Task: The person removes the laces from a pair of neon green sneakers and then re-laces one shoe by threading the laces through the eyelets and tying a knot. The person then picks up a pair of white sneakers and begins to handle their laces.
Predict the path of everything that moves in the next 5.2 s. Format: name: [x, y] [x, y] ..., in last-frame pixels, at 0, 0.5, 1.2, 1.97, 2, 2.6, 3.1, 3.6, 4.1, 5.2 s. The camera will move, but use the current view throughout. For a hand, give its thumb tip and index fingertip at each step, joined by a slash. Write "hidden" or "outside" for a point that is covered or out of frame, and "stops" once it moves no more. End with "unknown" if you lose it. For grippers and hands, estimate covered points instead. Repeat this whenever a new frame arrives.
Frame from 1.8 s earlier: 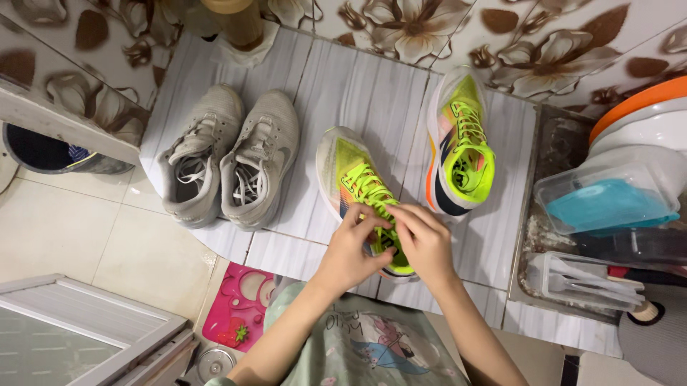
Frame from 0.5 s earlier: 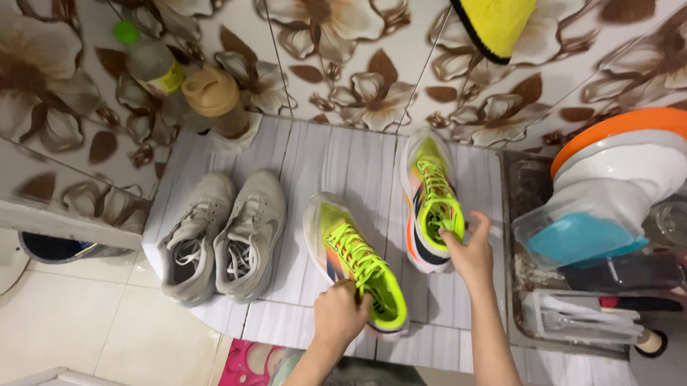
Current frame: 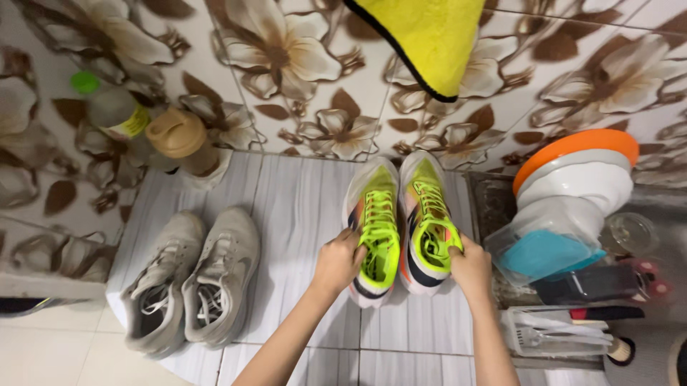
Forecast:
neon green sneaker: [375, 229] [385, 223] [378, 221] [271, 217] [265, 219] [238, 219] stops
neon green sneaker: [427, 221] [433, 221] [428, 206] [332, 194] [325, 196] [293, 204] [298, 212] [298, 212] [298, 212] [346, 179]
white sneaker: [221, 277] [221, 277] [214, 266] [181, 300] [176, 302] [184, 308] [357, 294] [350, 312] [325, 345] [322, 330]
white shoelace: [209, 302] [209, 302] hidden hidden hidden hidden [343, 320] [351, 349] [318, 382] [314, 365]
left hand: [362, 245]/[361, 234] [379, 240]/[374, 234] [233, 311]/[215, 307] [178, 374]/[159, 362] [172, 376]/[153, 363] outside/[152, 378] [356, 364]/[360, 345] [335, 360]/[326, 345] [297, 366]/[299, 343] [291, 349]/[296, 325]
right hand: [453, 246]/[452, 230] [452, 245]/[460, 227] [395, 240]/[419, 230] [297, 236]/[314, 216] [290, 236]/[306, 216] [259, 242]/[280, 229] [380, 320]/[395, 287] [370, 341]/[376, 305] [344, 328]/[349, 300] [407, 198]/[396, 185]

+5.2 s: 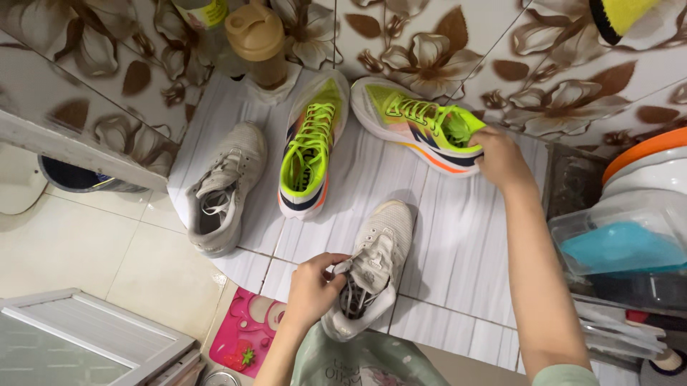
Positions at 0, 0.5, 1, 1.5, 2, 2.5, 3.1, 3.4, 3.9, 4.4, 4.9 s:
neon green sneaker: [311, 143] [311, 143] [322, 148] [374, 147] stops
white sneaker: [371, 268] [356, 263] [334, 287] [342, 266] [357, 254] [355, 255] [352, 268] stops
white shoelace: [354, 297] [341, 293] [312, 317] [329, 296] [351, 286] [353, 279] [362, 270] [353, 255] [352, 271] [354, 223] [350, 207]
left hand: [340, 277]/[347, 257] [325, 276]/[331, 256] [300, 296]/[309, 276] [314, 281]/[318, 260] [340, 287]/[331, 264] [341, 295]/[327, 266] [276, 251]/[287, 262] [203, 226]/[213, 223] [332, 255]/[345, 255] [279, 237]/[287, 232] [203, 187]/[212, 171]
right hand: [480, 159]/[472, 143] [351, 161]/[372, 162] [355, 165]/[365, 163] [419, 144]/[422, 127] [354, 299]/[364, 293] [370, 280]/[374, 279] [513, 245]/[502, 252] [501, 239]/[482, 245] [380, 255]/[383, 240] [423, 222]/[424, 239] [465, 223]/[463, 224]

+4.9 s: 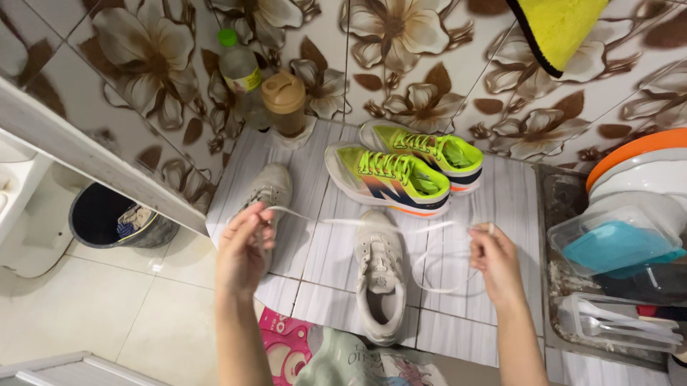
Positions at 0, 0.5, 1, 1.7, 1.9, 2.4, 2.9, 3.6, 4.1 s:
white shoelace: [376, 225] [395, 260] [397, 263] [415, 259] [419, 262] [425, 259] [421, 265] [422, 235] [389, 243]
left hand: [253, 216]/[260, 203] [381, 241]/[396, 223] [400, 249]/[397, 223] [407, 254]/[415, 221] [415, 257]/[422, 223] [414, 251]/[424, 237] [418, 251]/[426, 233] [385, 257]/[394, 269] [338, 270]/[346, 267]
right hand: [476, 233]/[474, 235] [428, 253]/[408, 252] [423, 277]/[420, 257] [438, 273]/[441, 264] [424, 284]/[425, 275] [434, 262]/[432, 254] [434, 255]/[428, 248] [503, 195]/[498, 191] [492, 198]/[486, 194]

